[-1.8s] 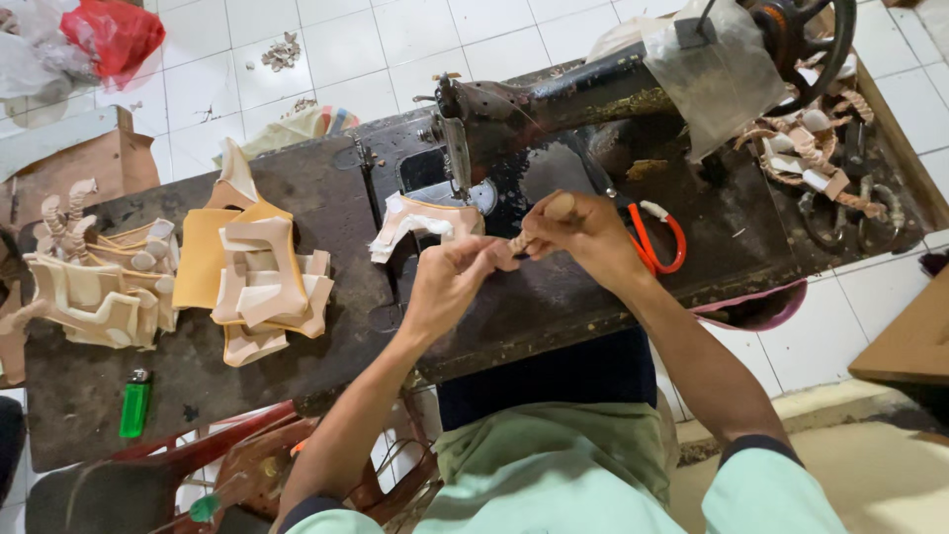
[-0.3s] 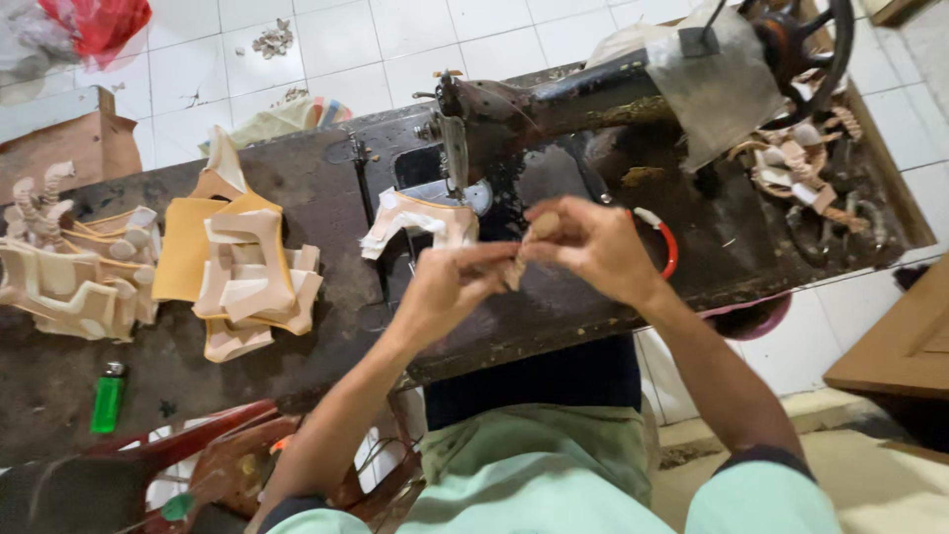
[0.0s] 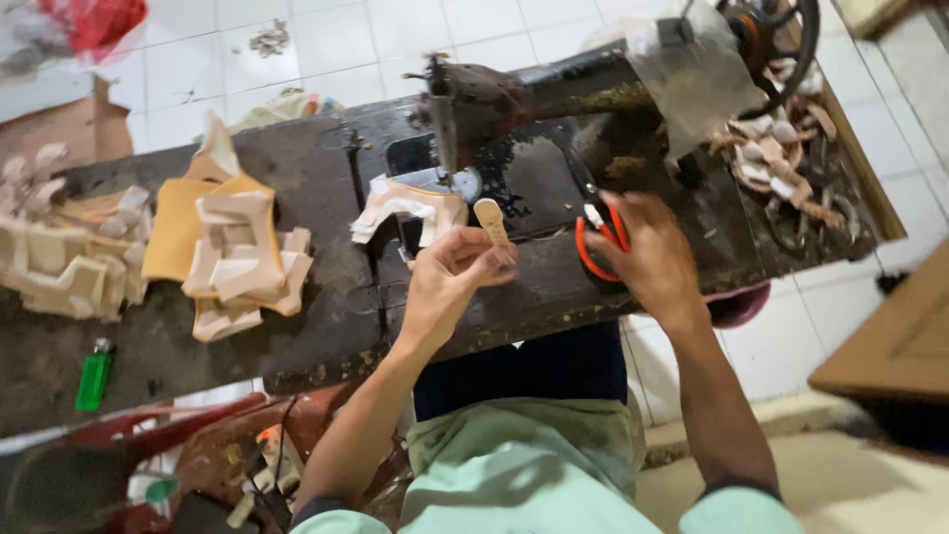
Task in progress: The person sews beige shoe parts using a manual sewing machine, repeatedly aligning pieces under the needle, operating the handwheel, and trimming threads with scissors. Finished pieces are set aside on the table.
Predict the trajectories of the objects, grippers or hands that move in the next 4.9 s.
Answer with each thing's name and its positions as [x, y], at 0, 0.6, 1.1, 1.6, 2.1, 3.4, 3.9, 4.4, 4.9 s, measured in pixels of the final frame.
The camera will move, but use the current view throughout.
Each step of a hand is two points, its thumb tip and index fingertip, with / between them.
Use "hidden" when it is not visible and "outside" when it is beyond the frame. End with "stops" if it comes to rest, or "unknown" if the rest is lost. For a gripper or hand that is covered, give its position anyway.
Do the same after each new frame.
orange-handled scissors: [593, 218] [547, 328] [554, 320] [541, 313] [596, 210] [615, 205] stops
braided beige strap with rounded tab: [497, 237] [470, 205] [462, 206] [465, 220] [504, 235] [476, 190] [475, 192] [474, 179] [473, 179]
beige shoe upper with white lining: [411, 203] [411, 203] [411, 203] [411, 203] [411, 203] [399, 201] [400, 200] [395, 182] [397, 181]
black sewing machine handwheel: [768, 42] [768, 42] [768, 42] [768, 42] [768, 42] [768, 42] [768, 42] [757, 7] [767, 37]
left hand: [495, 251]/[499, 245] [480, 238]/[482, 228] [474, 233]/[476, 226] [479, 225]/[479, 223] [489, 268]/[494, 249] [454, 242]/[445, 233] [445, 238]/[452, 199] [438, 231]/[449, 190] [442, 260]/[450, 191]
right hand: [590, 237]/[609, 194] [528, 342]/[536, 322] [534, 327]/[542, 330] [524, 313]/[520, 320] [592, 231]/[623, 191] [473, 188]/[478, 188] [471, 189]/[477, 188] outside [790, 9]/[788, 12]

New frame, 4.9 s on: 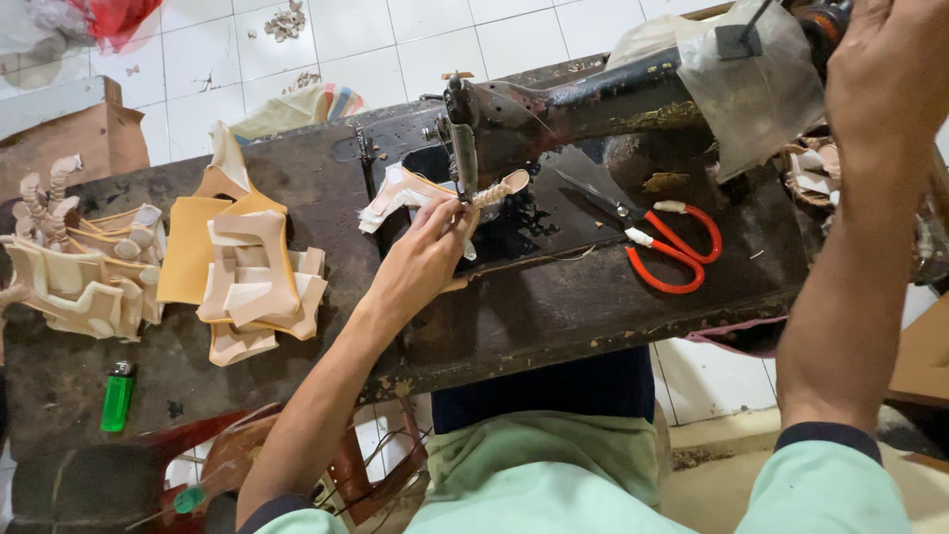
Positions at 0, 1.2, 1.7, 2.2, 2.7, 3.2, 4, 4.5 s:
beige shoe upper with white lining: [414, 194] [413, 180] [411, 179] [412, 181] [410, 179] [455, 226] [444, 225] [444, 225]
short flat beige strip: hidden hidden hidden hidden hidden hidden [897, 233] [541, 260]
black sewing machine handwheel: [845, 33] [865, 51] stops
left hand: [461, 276]/[470, 206] [455, 235]/[461, 218] [454, 235]/[469, 208] [460, 233]/[471, 209] [460, 228]/[470, 207] [485, 240]/[482, 215] [626, 315]/[629, 303] [527, 265]/[525, 231]
right hand: outside/[874, 1] [506, 200]/[494, 189] [502, 196]/[499, 181] [501, 194]/[501, 179] [488, 146]/[484, 152] [666, 267]/[644, 262] [897, 256]/[907, 237] [656, 253]/[672, 207]

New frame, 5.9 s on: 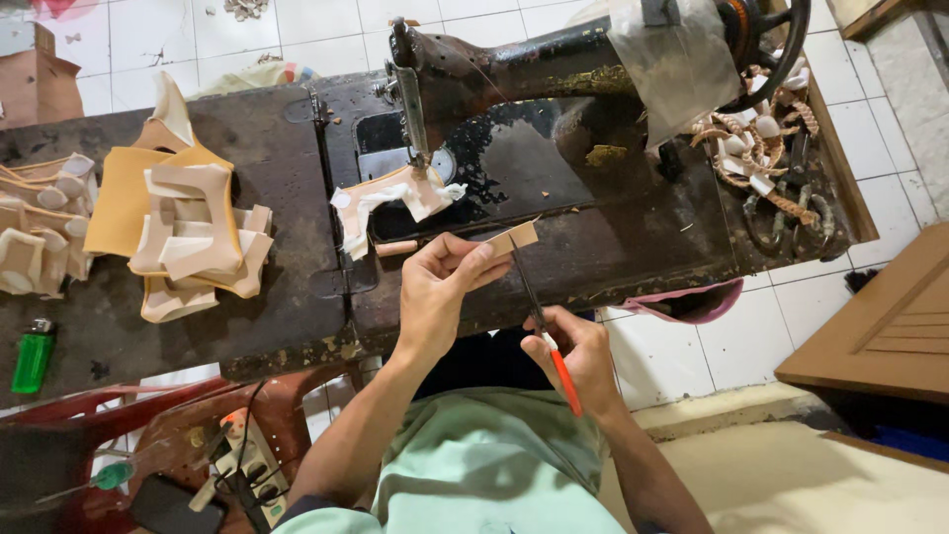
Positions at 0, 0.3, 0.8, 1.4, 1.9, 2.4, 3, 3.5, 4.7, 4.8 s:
orange-handled scissors: [546, 329] [547, 330] [555, 334] [589, 305] [588, 190] stops
beige shoe upper with white lining: [394, 194] [394, 194] [394, 194] [394, 194] [394, 194] [425, 201] stops
short flat beige strip: [504, 243] [505, 242] [512, 248] [483, 248] [475, 229] hidden hidden hidden hidden hidden
left hand: [482, 249]/[485, 255] [484, 249]/[489, 252] [493, 249]/[498, 254] [472, 248]/[474, 245] [462, 243]/[462, 236] [408, 213]/[405, 203] [405, 223]/[413, 188] [406, 229]/[412, 199] [401, 221]/[416, 186] [412, 217]/[417, 189]
right hand: [522, 340]/[533, 332] [522, 338]/[535, 334] [531, 336]/[544, 344] [561, 301]/[592, 282] [489, 229]/[485, 219] [461, 173]/[461, 166] [440, 175]/[442, 174] [429, 178]/[456, 178] [476, 181]/[491, 180] [593, 91]/[601, 99]

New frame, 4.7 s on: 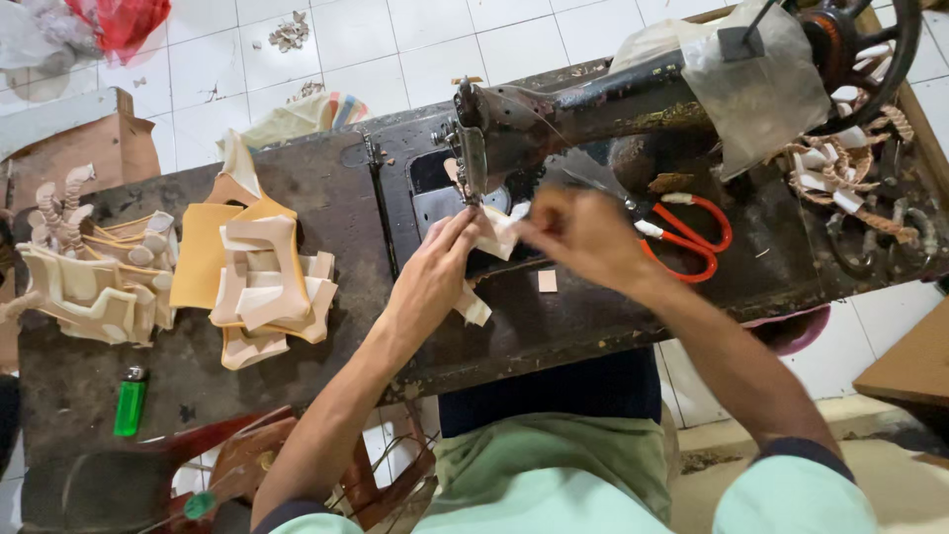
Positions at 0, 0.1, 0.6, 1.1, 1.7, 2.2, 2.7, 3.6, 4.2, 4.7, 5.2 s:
black sewing machine handwheel: [860, 47] [860, 47] [848, 39] [843, 36] [861, 51] [861, 51] [861, 51] [851, 32] [858, 50] stops
left hand: [458, 259]/[473, 224] [469, 254]/[474, 227] [465, 252]/[475, 222] [467, 247]/[475, 219] [466, 282]/[469, 222] [469, 284]/[470, 223] [467, 284]/[472, 222] [462, 239]/[469, 218] [460, 247]/[470, 224] [459, 251]/[469, 224] [462, 266]/[469, 223]
right hand: [535, 218]/[551, 217] [666, 125]/[676, 135] [888, 31]/[881, 22] [890, 9]/[885, 9] [497, 117]/[479, 80] [595, 212]/[589, 193] [740, 154]/[740, 142] [772, 42]/[769, 16] [508, 185]/[503, 165] [487, 209]/[498, 198] [527, 209]/[526, 196]

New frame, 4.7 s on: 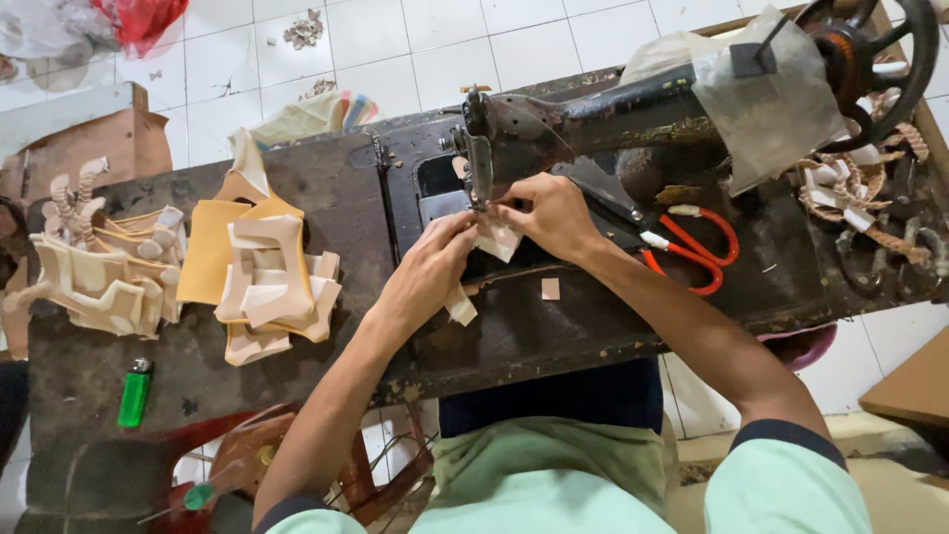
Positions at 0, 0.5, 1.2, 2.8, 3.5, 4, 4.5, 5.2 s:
braided beige strap with rounded tab: [464, 177] [465, 175] hidden [460, 172] [455, 169] [457, 168] [457, 185] [458, 206]
beige shoe upper with white lining: [488, 242] [489, 240] [490, 237] [491, 236] [489, 228] [490, 225] [526, 249] [523, 251]
left hand: [463, 256]/[475, 229] [466, 270]/[475, 228] [464, 268]/[474, 229] [475, 278]/[476, 224] [457, 249]/[470, 223] [463, 246]/[474, 222] [485, 238]/[474, 230] [464, 222]/[457, 211]
right hand: [494, 214]/[504, 203] [533, 216]/[532, 203] [898, 75]/[929, 51] [830, 83]/[832, 75] unknown

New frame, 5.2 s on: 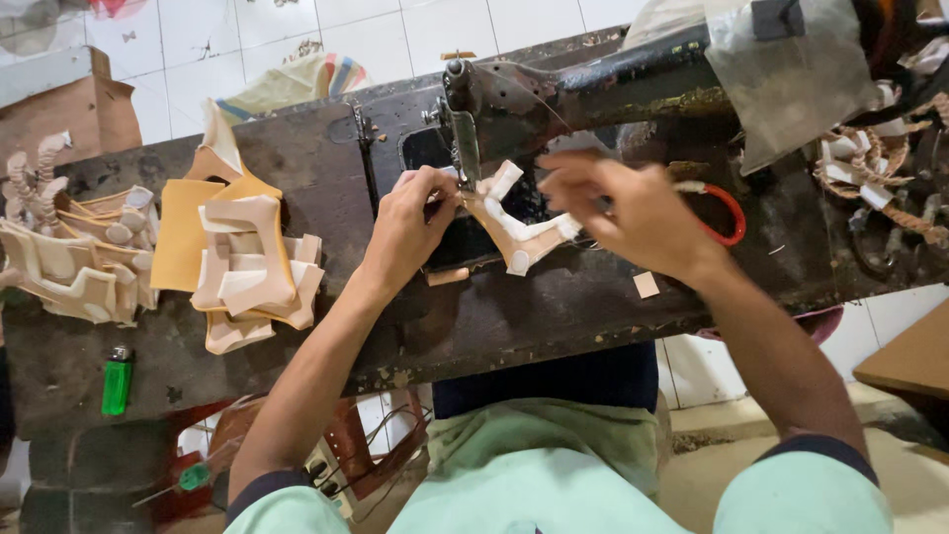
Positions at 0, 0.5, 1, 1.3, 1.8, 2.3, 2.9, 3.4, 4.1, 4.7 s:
braided beige strap with rounded tab: [446, 181] [451, 183] hidden hidden hidden [479, 233] [480, 229] [479, 226] [477, 222] [506, 186]
beige shoe upper with white lining: [516, 230] [521, 221] [525, 203] [526, 197] [507, 177] [473, 186] [464, 185] [455, 176] [454, 170] [418, 150]
black sewing machine handwheel: [904, 27] [893, 56] [883, 41] [877, 34] [908, 53] stops
left hand: [453, 198]/[445, 187] [455, 195]/[448, 187] [454, 192]/[450, 187] [454, 194]/[451, 188] [470, 206]/[453, 206] [474, 220]/[450, 170] [472, 211]/[453, 168] [473, 205]/[457, 166] [471, 203]/[455, 167] [457, 218]/[462, 197]
right hand: [561, 202]/[552, 164] [850, 114]/[858, 90] unknown

